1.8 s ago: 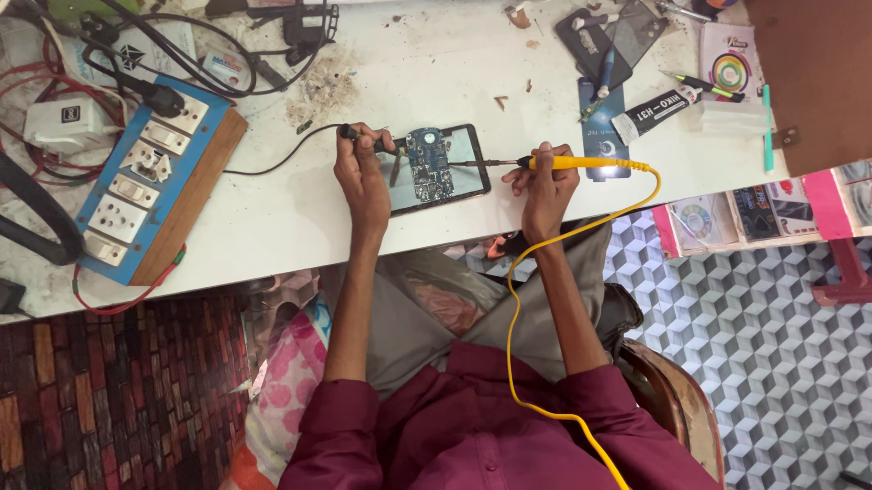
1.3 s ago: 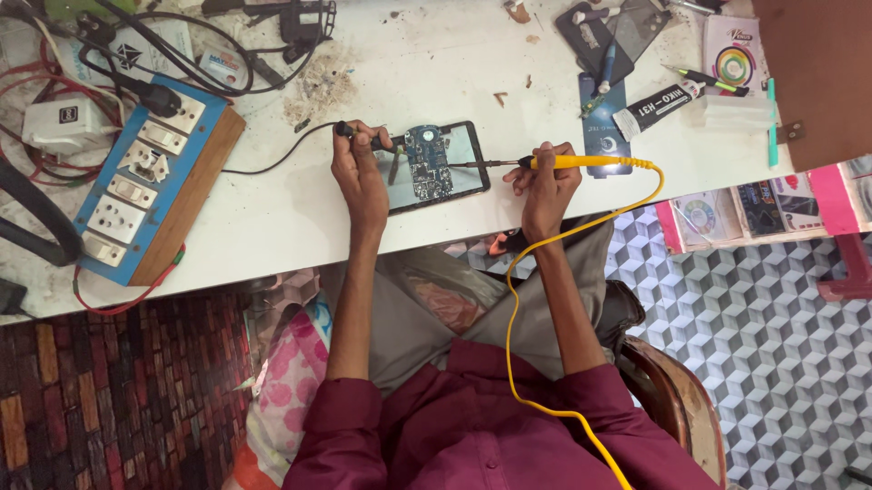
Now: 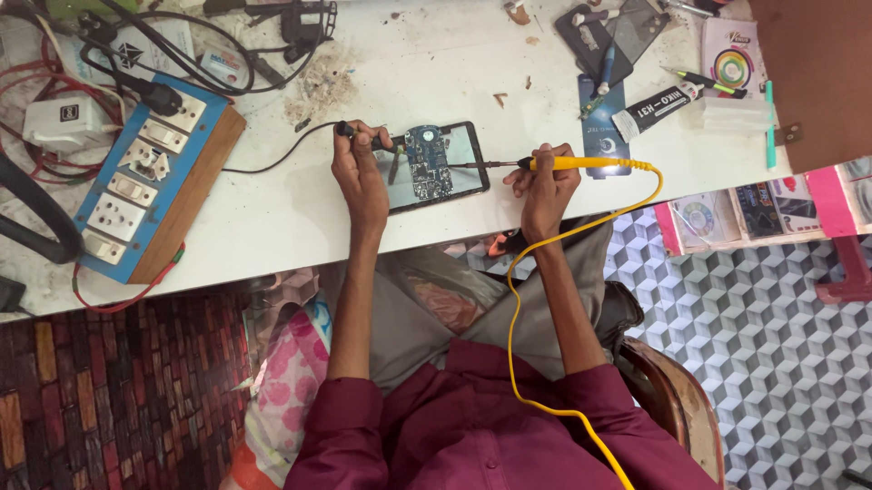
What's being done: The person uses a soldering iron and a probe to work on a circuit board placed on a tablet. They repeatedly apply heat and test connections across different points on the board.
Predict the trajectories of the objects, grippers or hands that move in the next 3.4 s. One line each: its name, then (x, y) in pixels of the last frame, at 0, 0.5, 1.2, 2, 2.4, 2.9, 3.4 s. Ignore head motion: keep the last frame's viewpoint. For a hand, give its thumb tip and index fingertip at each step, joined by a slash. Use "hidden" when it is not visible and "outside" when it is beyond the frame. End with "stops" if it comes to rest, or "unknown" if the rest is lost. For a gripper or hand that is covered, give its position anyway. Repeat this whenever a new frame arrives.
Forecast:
yellow soldering iron: (556, 163) (554, 164) (559, 161) (559, 150) (542, 149) (535, 160) (529, 163)
left hand: (361, 130)/(373, 138) (363, 132)/(374, 138) (357, 140)/(368, 144) (346, 130)/(356, 135) (348, 132)/(359, 137) (349, 142)/(359, 146) (349, 145)/(359, 148)
right hand: (548, 142)/(538, 160) (546, 144)/(537, 161) (551, 149)/(542, 149) (554, 131)/(537, 137) (535, 133)/(528, 139) (521, 143)/(519, 158) (517, 150)/(515, 167)

